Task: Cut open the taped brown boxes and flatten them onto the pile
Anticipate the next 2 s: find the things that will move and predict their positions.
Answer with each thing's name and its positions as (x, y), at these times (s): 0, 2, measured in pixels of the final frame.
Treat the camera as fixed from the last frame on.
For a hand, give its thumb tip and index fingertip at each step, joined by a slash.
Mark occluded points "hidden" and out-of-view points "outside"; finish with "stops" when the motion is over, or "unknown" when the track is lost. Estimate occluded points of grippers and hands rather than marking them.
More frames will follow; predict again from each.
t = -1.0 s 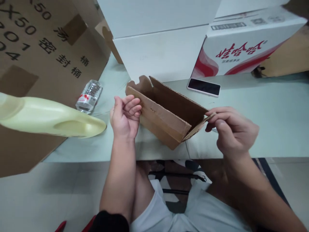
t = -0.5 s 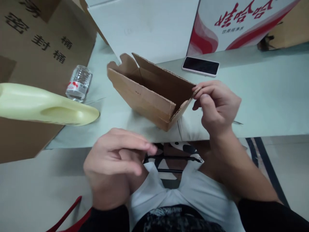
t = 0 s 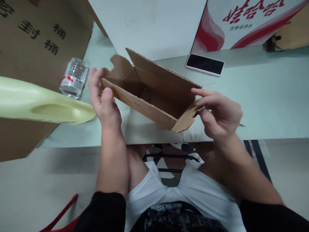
brown cardboard box with clear tape: (151, 93) (171, 95)
right hand: (201, 109)/(193, 107) (186, 110)/(177, 101)

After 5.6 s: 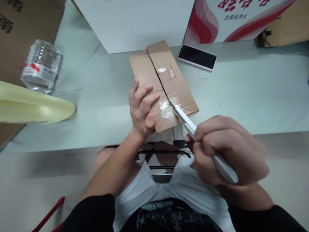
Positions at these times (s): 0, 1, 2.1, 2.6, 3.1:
brown cardboard box with clear tape: (163, 87) (164, 87) (165, 86) (145, 72) (134, 67)
white utility knife: (200, 139) (209, 145) hidden (215, 89) (225, 91)
left hand: (151, 120)/(158, 98) (151, 118)/(162, 98) (150, 117)/(156, 96) (133, 102)/(130, 85) (137, 109)/(126, 91)
right hand: (200, 143)/(210, 166) (202, 150)/(215, 168) unknown

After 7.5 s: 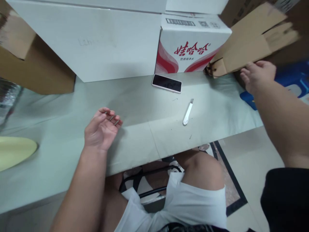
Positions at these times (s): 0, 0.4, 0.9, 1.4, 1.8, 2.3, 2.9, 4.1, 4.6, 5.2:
brown cardboard box with clear tape: (253, 40) (226, 62) stops
brown cardboard box with ragged taped seam: (34, 59) (34, 59) (34, 59) (41, 75) (122, 132) (127, 130) (137, 114) (135, 82) (148, 100) (139, 103)
left hand: (108, 115)/(104, 112) (103, 115)/(98, 112) (68, 128)/(61, 129) (31, 133)/(38, 138) (3, 126)/(24, 116) (13, 127)/(70, 110) (68, 116)/(92, 118) (86, 105)/(102, 111) (130, 115)/(138, 128) (123, 131)/(128, 110)
right hand: (241, 69)/(245, 67) (212, 89)/(213, 88) (72, 89)/(64, 86) (30, 90)/(39, 92) (160, 141)/(161, 138) (174, 143)/(172, 143) (171, 130)/(177, 116) (175, 140)/(162, 110) (169, 134)/(162, 127) (158, 138)/(152, 124)

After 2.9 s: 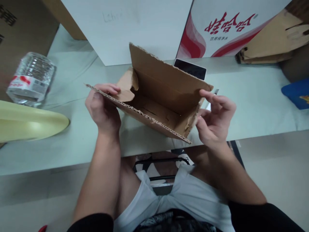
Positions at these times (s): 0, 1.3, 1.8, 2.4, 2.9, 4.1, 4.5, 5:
brown cardboard box with ragged taped seam: (154, 100) (155, 64) (166, 86) (157, 88) (158, 88) stops
white utility knife: (212, 100) (212, 100) (212, 100) (212, 100) (214, 101) hidden (205, 134) (194, 137)
left hand: (93, 91)/(114, 97) (108, 85)/(121, 93) (148, 100)/(154, 114) (145, 112)/(148, 92) (151, 116)/(154, 99) (151, 116)/(157, 98) stops
right hand: (194, 118)/(205, 102) (200, 128)/(185, 96) (191, 122)/(184, 113) (176, 126)/(172, 110) (203, 104)/(205, 100) unknown

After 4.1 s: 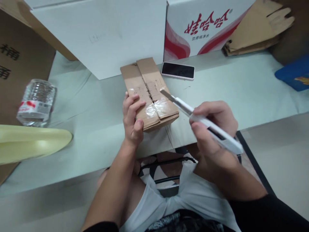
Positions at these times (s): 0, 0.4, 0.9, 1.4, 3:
brown cardboard box with ragged taped seam: (150, 95) (149, 94) (149, 95) (150, 94) (146, 90)
white utility knife: hidden (185, 132) (175, 136) (175, 138) (225, 124)
left hand: (141, 122)/(146, 104) (140, 122)/(147, 104) (141, 122)/(147, 105) (139, 123)/(146, 105) (148, 126)/(132, 101)

